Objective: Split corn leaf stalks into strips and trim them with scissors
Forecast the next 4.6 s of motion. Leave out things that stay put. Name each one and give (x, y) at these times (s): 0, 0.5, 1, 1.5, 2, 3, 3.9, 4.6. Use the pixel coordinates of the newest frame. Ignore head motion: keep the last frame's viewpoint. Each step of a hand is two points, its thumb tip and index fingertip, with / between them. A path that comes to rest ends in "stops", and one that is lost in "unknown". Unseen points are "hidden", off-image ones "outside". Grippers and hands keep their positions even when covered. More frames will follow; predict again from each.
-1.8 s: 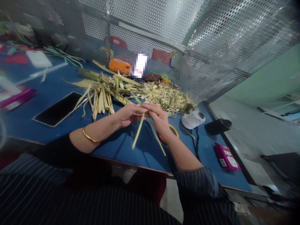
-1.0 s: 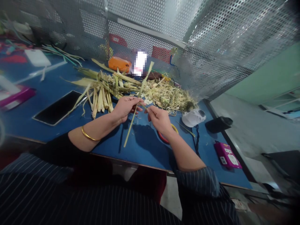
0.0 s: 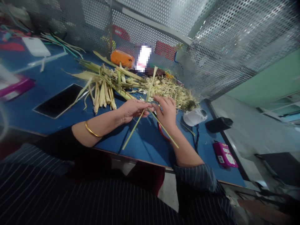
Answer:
thin green corn leaf strips: (146, 106) (144, 105) (143, 103) (150, 115) (141, 108) (149, 107) (152, 109) (150, 112)
left hand: (151, 105)/(152, 107) (148, 103)/(149, 107) (146, 100)/(148, 100) (155, 118)/(154, 120) (143, 106)/(147, 102) (150, 103)/(154, 105) (153, 109)/(152, 113) unknown
right hand: (154, 104)/(151, 98) (154, 104)/(151, 104) (149, 110)/(152, 114) (155, 102)/(153, 105) (142, 121)/(141, 123) (155, 104)/(154, 107) (157, 106)/(154, 106) (152, 107)/(151, 106)

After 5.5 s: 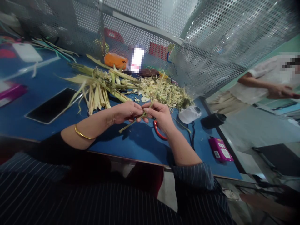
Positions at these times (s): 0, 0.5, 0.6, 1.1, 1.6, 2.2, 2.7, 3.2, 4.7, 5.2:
thin green corn leaf strips: (144, 114) (146, 109) (147, 108) (147, 107) (143, 109) (146, 106) (145, 106) (147, 109) (147, 106) (147, 108)
left hand: (146, 116)/(145, 118) (148, 113)/(150, 116) (148, 111)/(150, 115) (149, 111)/(147, 114) (144, 114)/(145, 117) (146, 107)/(143, 112) (146, 104)/(142, 109) (147, 106)/(144, 112) (143, 101)/(146, 106) (146, 106)/(146, 112)
right hand: (144, 108)/(145, 108) (148, 105)/(147, 108) (150, 103)/(149, 108) (149, 103)/(153, 112) (148, 109)/(142, 108) (156, 103)/(154, 102) (154, 111)/(151, 111) (150, 115)/(147, 112) (159, 110)/(158, 113) (153, 110)/(153, 110)

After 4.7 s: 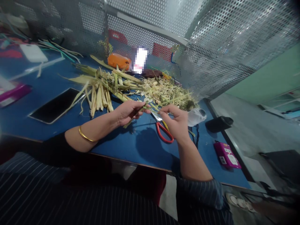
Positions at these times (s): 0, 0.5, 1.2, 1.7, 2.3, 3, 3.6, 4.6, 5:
thin green corn leaf strips: (150, 108) (150, 110) (153, 116) (154, 120) (150, 114) (150, 110) (150, 110) (145, 106) (145, 109)
left hand: (145, 103)/(148, 107) (149, 108)/(148, 114) (151, 117)/(151, 125) (154, 122)/(151, 128) (156, 124)/(151, 131) (152, 106)/(154, 116) (150, 106)/(153, 115) (150, 110)/(153, 108) (151, 109)/(153, 109)
right hand: (162, 112)/(161, 116) (156, 112)/(156, 112) (154, 109)/(155, 113) (170, 103)/(167, 106) (156, 109)/(153, 112) (164, 103)/(160, 111) (159, 104)/(154, 113) (143, 120)/(139, 115) (143, 121)/(143, 123)

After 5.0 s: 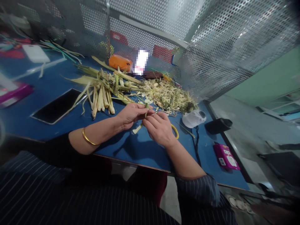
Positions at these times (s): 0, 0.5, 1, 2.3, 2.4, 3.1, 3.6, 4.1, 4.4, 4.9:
thin green corn leaf strips: (146, 110) (146, 110) (145, 110) (147, 105) (147, 104) (148, 103) (147, 103) (143, 101) (141, 105) (143, 101)
left hand: (152, 111)/(154, 110) (150, 109)/(151, 107) (148, 109)/(151, 106) (154, 110)/(149, 119) (154, 109)/(148, 117) (150, 103)/(152, 109) (147, 99)/(150, 106) (146, 100)/(146, 103) (146, 99)/(148, 101) (145, 96)/(147, 100)
right hand: (144, 122)/(144, 124) (142, 128)/(142, 129) (139, 131)/(139, 131) (145, 101)/(148, 103) (145, 98)/(149, 101) (152, 95)/(152, 104) (158, 93)/(153, 102) (148, 105)/(150, 110) (143, 113)/(139, 110) (148, 105)/(147, 107)

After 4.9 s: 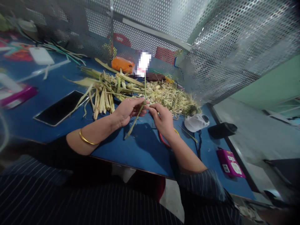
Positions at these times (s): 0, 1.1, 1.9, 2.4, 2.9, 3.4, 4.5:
thin green corn leaf strips: (144, 104) (151, 113) (145, 111) (153, 101) (150, 105) (146, 110) (157, 108)
left hand: (147, 100)/(149, 103) (153, 114)/(151, 117) (148, 106)/(148, 103) (145, 101)/(150, 95) (151, 103)/(151, 101) (148, 101)/(146, 102) (155, 106)/(152, 98)
right hand: (150, 109)/(149, 110) (153, 106)/(153, 111) (144, 114)/(144, 121) (153, 105)/(153, 112) (152, 110)/(154, 116) (148, 115)/(150, 122) (169, 99)/(165, 107)

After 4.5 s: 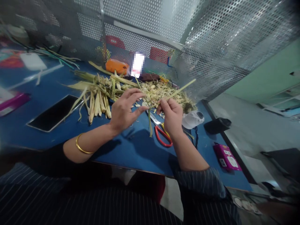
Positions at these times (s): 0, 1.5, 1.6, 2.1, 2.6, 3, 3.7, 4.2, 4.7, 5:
thin green corn leaf strips: (151, 108) (142, 108) (144, 110) (141, 115) (136, 109) (138, 112) (142, 112) (142, 111) (142, 110) (147, 109)
left hand: (149, 106)/(146, 98) (145, 106)/(144, 108) (149, 115)/(147, 119) (144, 112)/(145, 117) (138, 104)/(143, 106) (143, 108)/(146, 110) (142, 105)/(146, 109) (141, 106)/(146, 108) (140, 104)/(148, 106) (143, 108)/(148, 106)
right hand: (162, 99)/(159, 107) (143, 115)/(144, 116) (149, 108)/(149, 108) (147, 119)/(143, 120) (135, 126)/(133, 122) (136, 124)/(133, 123) (149, 110)/(149, 112) (149, 109)/(150, 111) stops

